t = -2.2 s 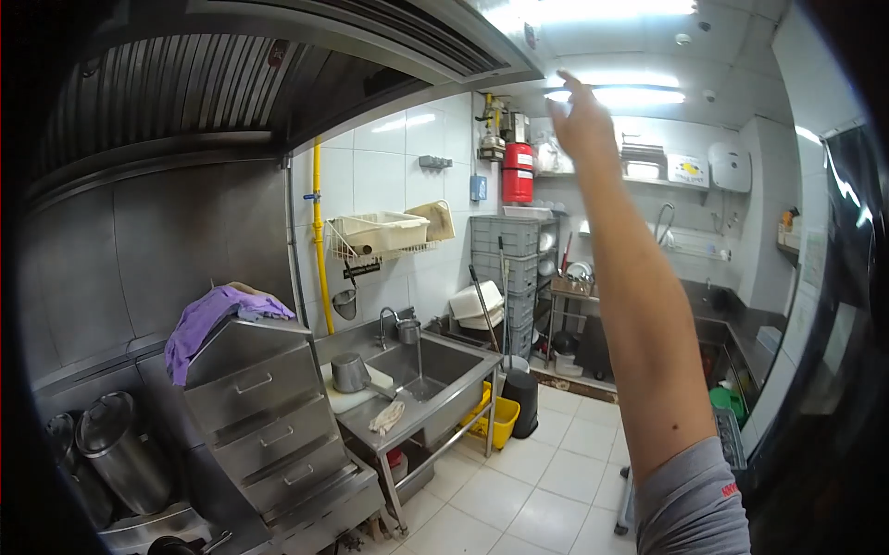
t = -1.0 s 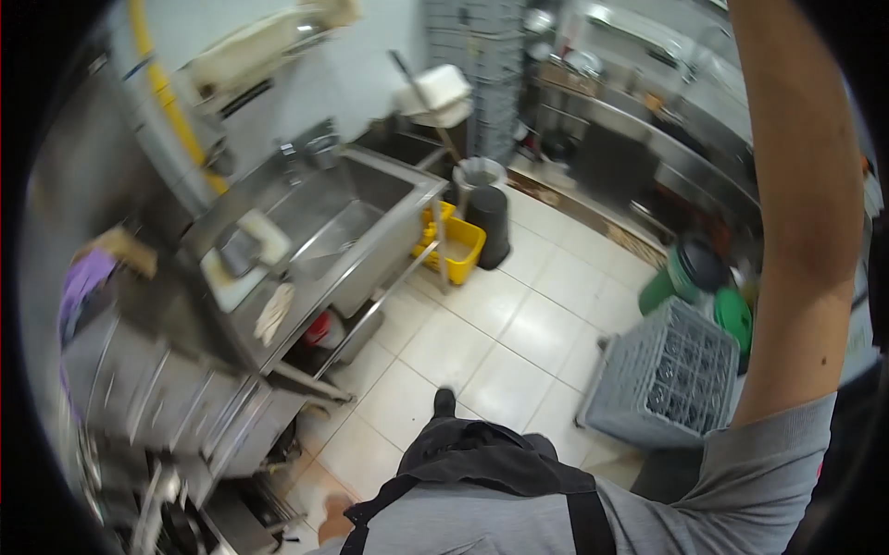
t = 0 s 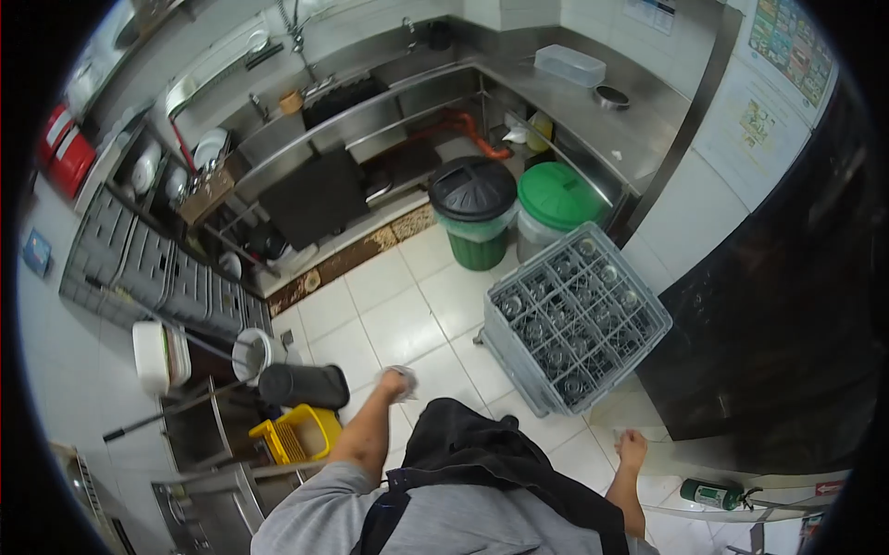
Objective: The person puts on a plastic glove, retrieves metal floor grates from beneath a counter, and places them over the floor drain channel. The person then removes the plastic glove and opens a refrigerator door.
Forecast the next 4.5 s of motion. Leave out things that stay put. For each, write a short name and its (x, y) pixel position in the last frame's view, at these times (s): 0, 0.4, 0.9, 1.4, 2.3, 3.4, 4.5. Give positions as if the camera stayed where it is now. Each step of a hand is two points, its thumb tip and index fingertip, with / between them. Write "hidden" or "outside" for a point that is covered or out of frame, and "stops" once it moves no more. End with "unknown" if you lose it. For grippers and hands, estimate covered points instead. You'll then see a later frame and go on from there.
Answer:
clear plastic glove: (400, 382) (396, 80) (544, 250) (670, 468) outside hidden (789, 458)
left hand: (409, 380)/(401, 378) (396, 62)/(404, 70) (543, 226)/(554, 227) (684, 462)/(697, 455) outside unknown
right hand: (624, 439)/(624, 438) (589, 435)/(594, 433) (534, 507)/(538, 507) outside outside outside unknown

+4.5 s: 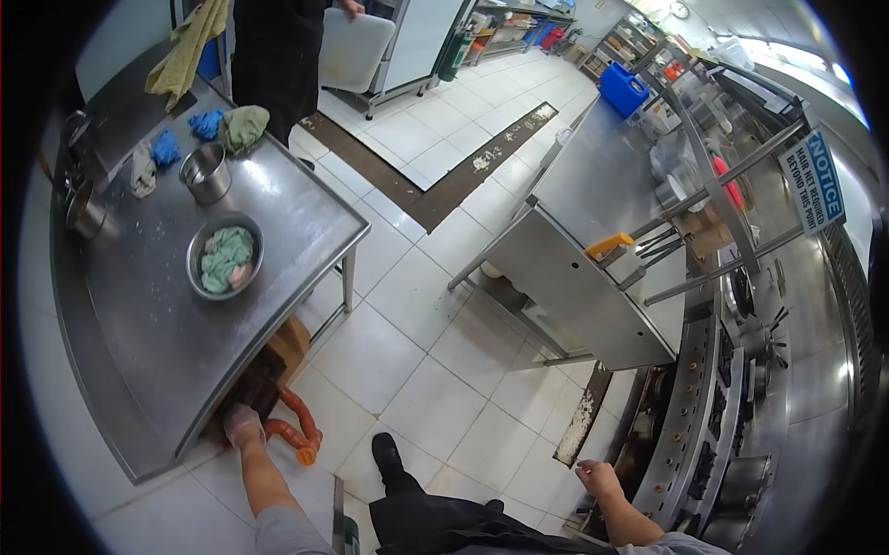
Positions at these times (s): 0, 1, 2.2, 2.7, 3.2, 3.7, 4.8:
rusty metal floor grate: (254, 391) (535, 436) (733, 348) (745, 288) (738, 257) (719, 230) (691, 191)
clear plastic glove: (243, 423) (484, 446) (721, 342) (735, 288) (730, 259) (713, 232) (684, 192)
left hand: (244, 409)/(242, 412) (515, 453)/(492, 450) (725, 348)/(722, 348) (740, 290)/(737, 291) (734, 261)/(733, 262) (715, 233)/(714, 234) (687, 194)/(685, 194)
right hand: (578, 471)/(580, 467) (615, 508)/(614, 507) (658, 504)/(656, 508) (756, 340)/(755, 340) (733, 301)/(732, 302) (729, 258)/(727, 257) (714, 219)/(717, 220)

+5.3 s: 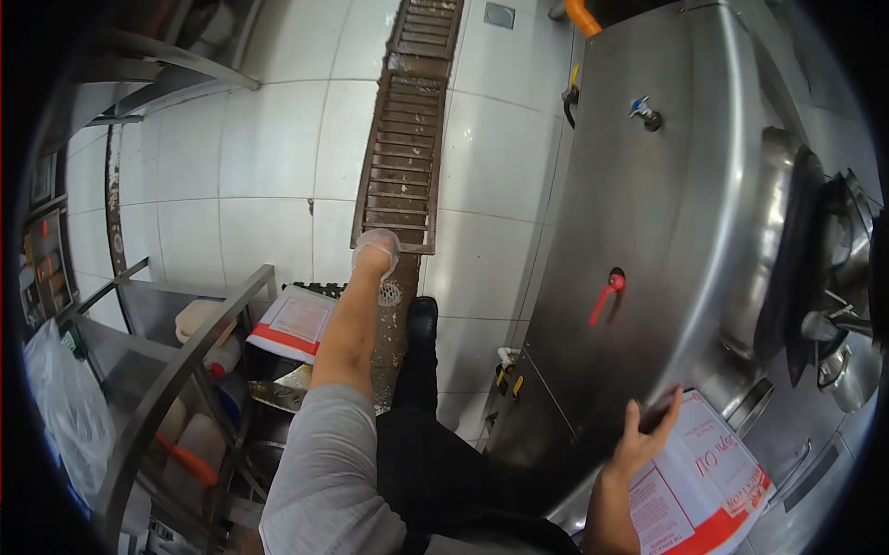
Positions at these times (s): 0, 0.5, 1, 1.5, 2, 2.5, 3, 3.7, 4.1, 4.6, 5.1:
clear plastic glove: (376, 250) (383, 232) (342, 320) (190, 446) (273, 548) outside outside outside stops
left hand: (389, 243)/(390, 243) (395, 222)/(393, 224) (362, 317)/(347, 317) (187, 461)/(172, 442) outside/(279, 551) outside outside outside outside stops
right hand: (635, 405)/(678, 390) (632, 398)/(665, 384) (639, 411)/(682, 395) (648, 435)/(682, 414) (373, 405)/(345, 362) outside outside outside outside outside outside

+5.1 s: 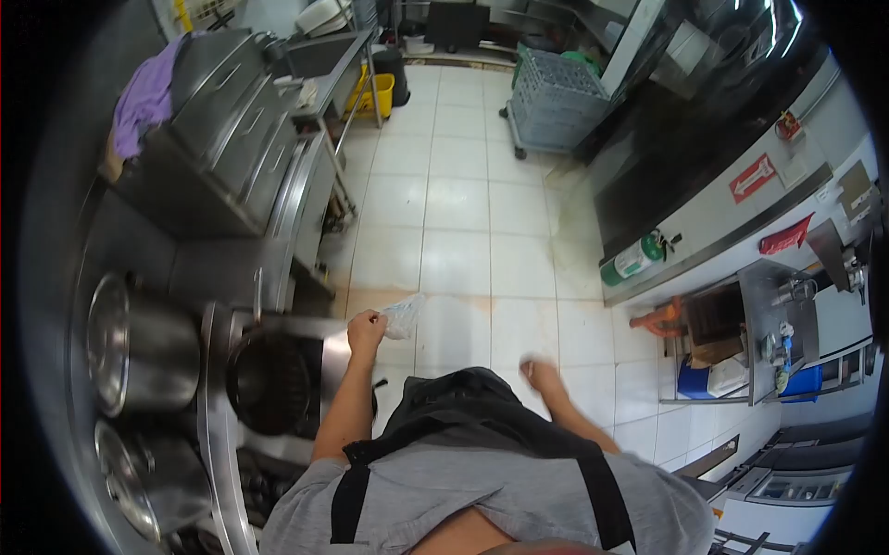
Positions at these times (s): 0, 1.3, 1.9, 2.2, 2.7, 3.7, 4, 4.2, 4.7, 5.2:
clear plastic glove: (403, 315) (431, 79) (399, 76) (427, 56) (473, 19) outside hidden hidden hidden hidden
left hand: (383, 319)/(377, 318) (419, 70)/(417, 72) (397, 76)/(394, 80) (418, 50)/(416, 52) (468, 15)/(469, 16) (522, 17)/(521, 19) (488, 30)/(487, 32) (491, 34)/(490, 37) (513, 52)/(515, 57) (548, 100)/(549, 104)
right hand: (527, 369)/(530, 370) (564, 171)/(568, 175) (506, 17)/(506, 18) (503, 35)/(504, 39) (512, 21)/(513, 23) (513, 24)/(513, 26) (513, 19)/(513, 22) (490, 33)/(489, 36) (471, 44)/(469, 47) (420, 62)/(416, 62)

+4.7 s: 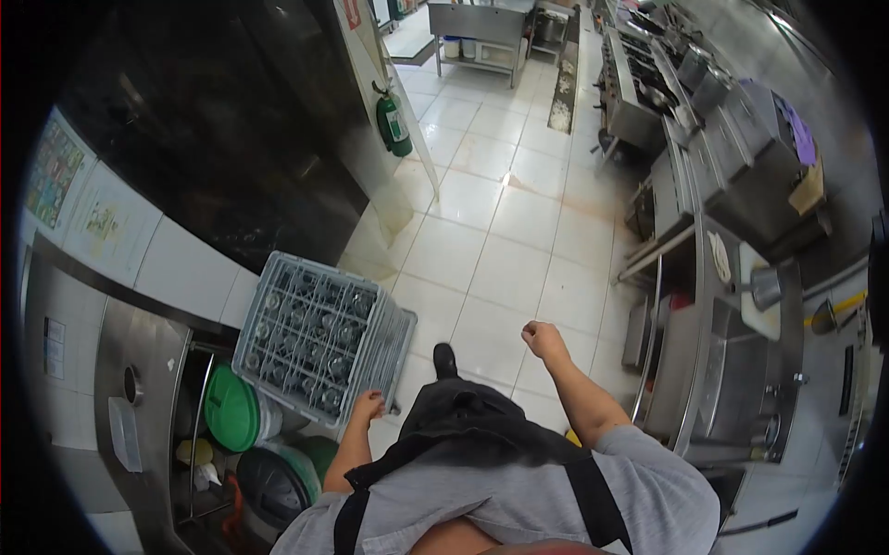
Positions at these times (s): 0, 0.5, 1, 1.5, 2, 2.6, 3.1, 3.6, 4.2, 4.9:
left hand: (381, 402)/(381, 394) (398, 247)/(395, 250) (422, 175)/(421, 178) (416, 118)/(415, 122) (423, 61)/(421, 65) (398, 51)/(398, 54) (385, 19)/(382, 22) (363, 23)/(361, 27) outside outside
right hand: (526, 333)/(528, 331) (607, 330)/(611, 332) (560, 155)/(561, 158) (520, 88)/(521, 91) (515, 54)/(518, 56) (459, 21)/(460, 22) outside outside (420, 5)/(422, 5) outside

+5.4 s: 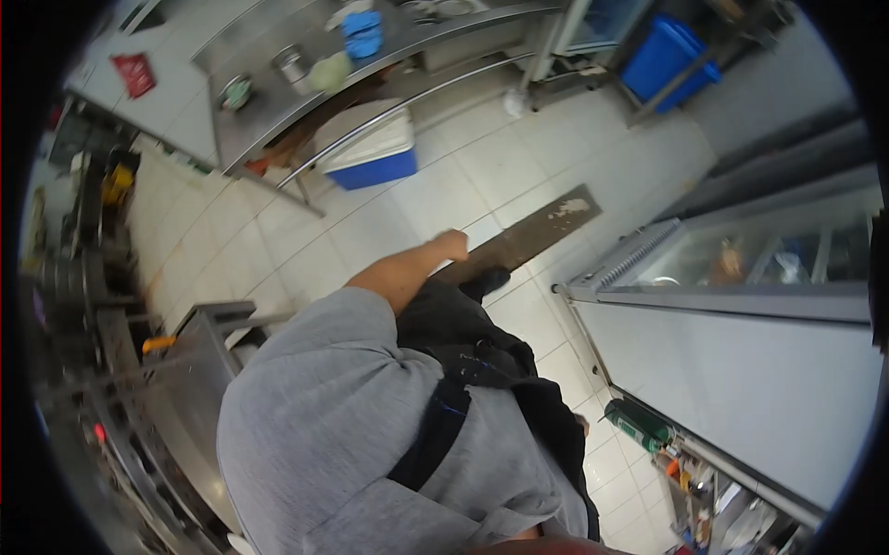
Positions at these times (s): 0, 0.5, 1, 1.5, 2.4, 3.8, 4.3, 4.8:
left hand: (458, 256)/(456, 254) (330, 296)/(330, 298) (213, 257)/(216, 255) (203, 289)/(208, 292) (128, 264)/(131, 266) (108, 189)/(111, 190) (115, 159)/(116, 162) (137, 89)/(140, 89)
right hand: (570, 416)/(567, 417) (507, 297)/(511, 299) (303, 196)/(310, 198) (197, 168)/(203, 165) (160, 157)/(164, 157) (132, 123)/(134, 123) (128, 103)/(130, 103) (124, 110)/(125, 110)

